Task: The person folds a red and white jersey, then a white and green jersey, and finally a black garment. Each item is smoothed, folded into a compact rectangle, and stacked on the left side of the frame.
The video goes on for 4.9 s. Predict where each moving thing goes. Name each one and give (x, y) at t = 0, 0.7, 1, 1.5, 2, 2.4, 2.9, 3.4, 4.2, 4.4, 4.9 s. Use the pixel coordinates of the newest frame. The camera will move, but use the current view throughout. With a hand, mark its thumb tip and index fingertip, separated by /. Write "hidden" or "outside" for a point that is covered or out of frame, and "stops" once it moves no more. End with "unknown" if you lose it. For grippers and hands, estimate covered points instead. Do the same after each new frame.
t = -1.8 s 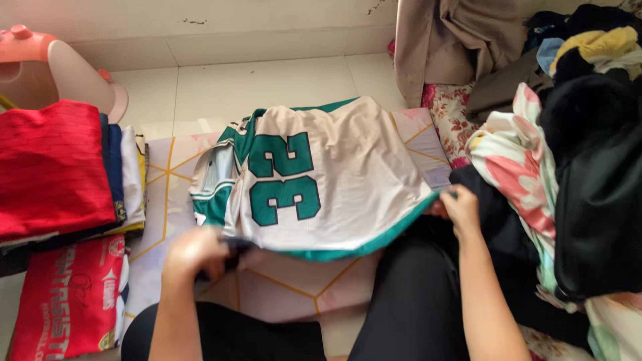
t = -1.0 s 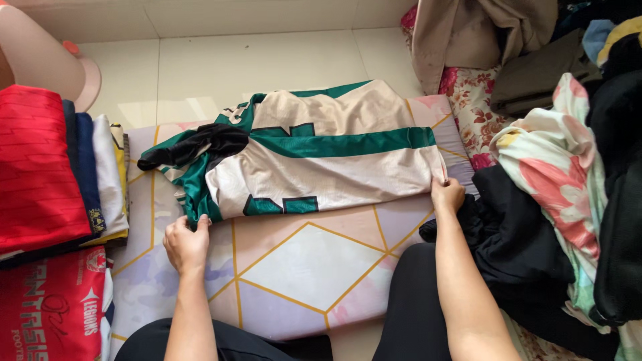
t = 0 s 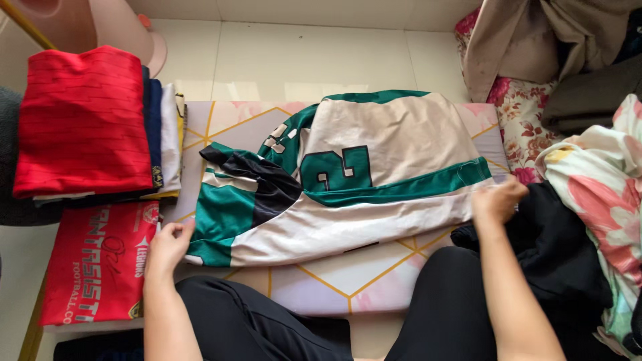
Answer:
white and green jersey: (341, 183) (356, 180) (360, 179) (354, 175) (360, 178) (356, 178) (356, 178) (356, 178) (352, 183) (343, 187) (335, 177)
left hand: (197, 225)/(186, 230) (206, 224)/(196, 237) (224, 210)/(216, 207) (208, 190)/(198, 183) (242, 183)/(242, 186) (230, 192)/(214, 186) (214, 187)/(202, 190) (210, 199)/(203, 192) (210, 230)/(182, 234) (208, 238)/(193, 244) (243, 212)/(228, 198)
right hand: (484, 185)/(497, 180) (323, 194)/(329, 195) (316, 196)/(323, 181) (320, 204)/(326, 189) (305, 170)/(311, 166) (309, 176)/(321, 169) (308, 148)/(326, 138) (275, 154)/(275, 146) (459, 184)/(470, 178) (479, 198)/(507, 188) (483, 191)/(491, 178)

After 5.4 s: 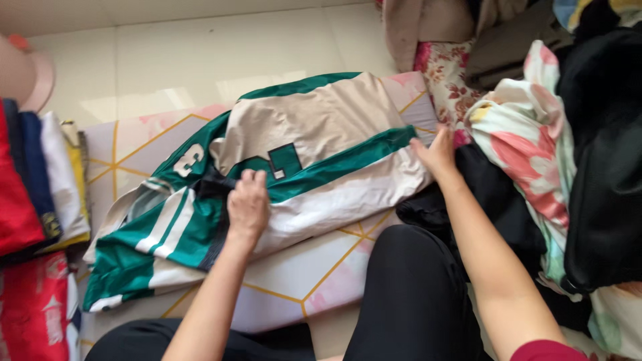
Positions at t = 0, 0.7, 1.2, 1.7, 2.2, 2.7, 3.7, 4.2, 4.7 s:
white and green jersey: (269, 186) (267, 189) (272, 183) (270, 187) (287, 179) (251, 176) (275, 191) (273, 192) (274, 202)
left hand: (264, 193)/(263, 176) (341, 223)/(343, 201) (338, 234)/(331, 205) (211, 163)/(205, 159) (189, 114)/(186, 115) (47, 118)/(46, 112) (133, 192)/(137, 195) (177, 165)/(186, 161) (184, 158)/(181, 155)
right hand: (412, 142)/(435, 124) (424, 170)/(433, 169) (428, 178)/(439, 168) (352, 141)/(354, 124) (310, 89)/(300, 71) (361, 118)/(357, 116) (416, 133)/(427, 117) (403, 109)/(405, 109) (434, 90)/(433, 95)

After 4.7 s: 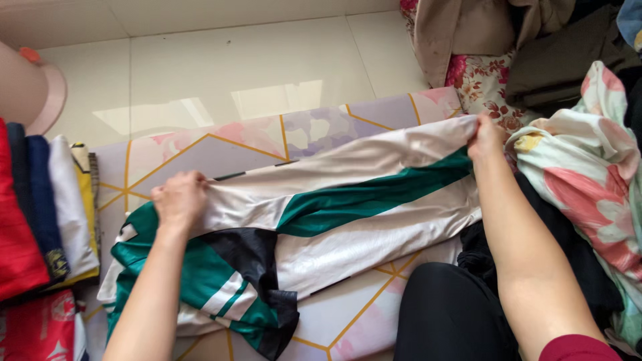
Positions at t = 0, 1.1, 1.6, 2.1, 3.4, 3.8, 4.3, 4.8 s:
white and green jersey: (299, 229) (293, 227) (296, 224) (298, 223) (290, 225) (291, 221) (312, 220) (286, 230)
left hand: (205, 182)/(202, 178) (296, 205)/(301, 186) (284, 205)/(298, 192) (303, 194)/(310, 186) (252, 167)/(245, 166) (192, 185)/(177, 178) (124, 218)/(119, 219) (106, 210)/(137, 200)
right hand: (478, 106)/(476, 112) (444, 118)/(450, 125) (465, 119)/(473, 118) (475, 152)/(483, 146) (450, 125)/(461, 116) (449, 126)/(458, 120) (259, 170)/(252, 160) (152, 214)/(141, 188)

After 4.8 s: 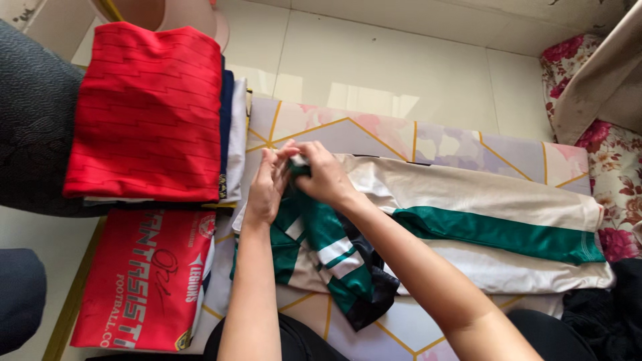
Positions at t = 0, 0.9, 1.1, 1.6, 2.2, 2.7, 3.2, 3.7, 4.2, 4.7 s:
left hand: (268, 154)/(290, 155) (283, 161)/(285, 180) (258, 154)/(263, 154) (265, 174)/(270, 159) (260, 178)/(262, 150) (302, 181)/(303, 173) (297, 176)/(290, 183) (299, 196)/(300, 190) (286, 200)/(288, 196) (358, 295)/(335, 275)
right hand: (301, 172)/(302, 147) (313, 168)/(306, 167) (323, 150)/(317, 143) (338, 244)/(351, 235) (366, 324)/(380, 307) (366, 321)/(374, 311) (411, 210)/(409, 210) (406, 180)/(409, 176) (368, 334)/(365, 324) (369, 263)/(370, 263)

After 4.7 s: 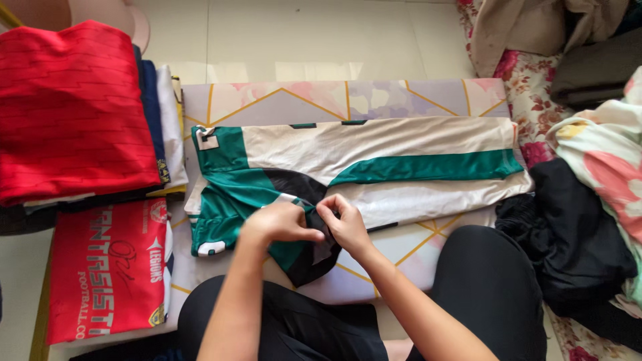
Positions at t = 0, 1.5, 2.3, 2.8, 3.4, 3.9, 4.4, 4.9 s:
white and green jersey: (356, 183) (361, 179) (365, 176) (362, 177) (359, 178) (364, 172) (351, 178) (346, 178)
left hand: (315, 240)/(294, 229) (246, 165)/(238, 160) (232, 185)/(224, 177) (239, 230)/(245, 224) (237, 194)/(242, 188) (240, 210)/(219, 205) (206, 209)/(190, 194) (365, 181)/(363, 177)
right hand: (321, 210)/(322, 211) (350, 161)/(344, 141) (280, 202)/(277, 192) (282, 209)/(266, 199) (366, 208)/(371, 196) (383, 172)/(387, 163) (458, 186)/(451, 180) (483, 179)/(478, 165)

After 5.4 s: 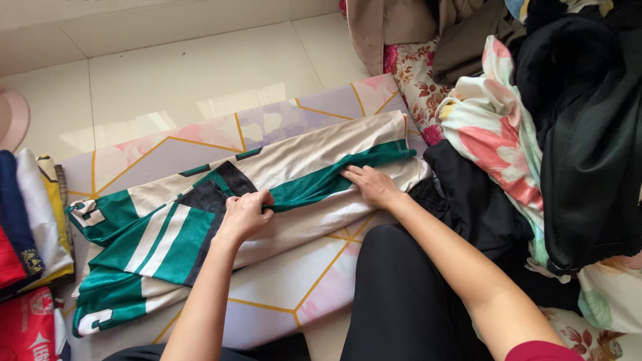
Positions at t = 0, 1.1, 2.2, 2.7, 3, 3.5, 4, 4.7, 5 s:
white and green jersey: (251, 211) (252, 210) (257, 207) (263, 204) (265, 206) (261, 207) (251, 209) (220, 220) (217, 221)
left hand: (268, 211)/(268, 204) (296, 202)/(305, 199) (185, 189)/(178, 185) (158, 231)/(128, 218) (180, 241)/(155, 214) (221, 240)/(195, 207) (253, 237)/(232, 204) (292, 185)/(264, 179) (269, 185)/(253, 170)
right hand: (360, 184)/(344, 173) (378, 195)/(372, 181) (389, 143)/(388, 133) (333, 177)/(352, 154) (342, 171)/(359, 149) (398, 147)/(421, 136) (371, 152)/(372, 136) (326, 176)/(325, 175) (320, 181)/(326, 172)

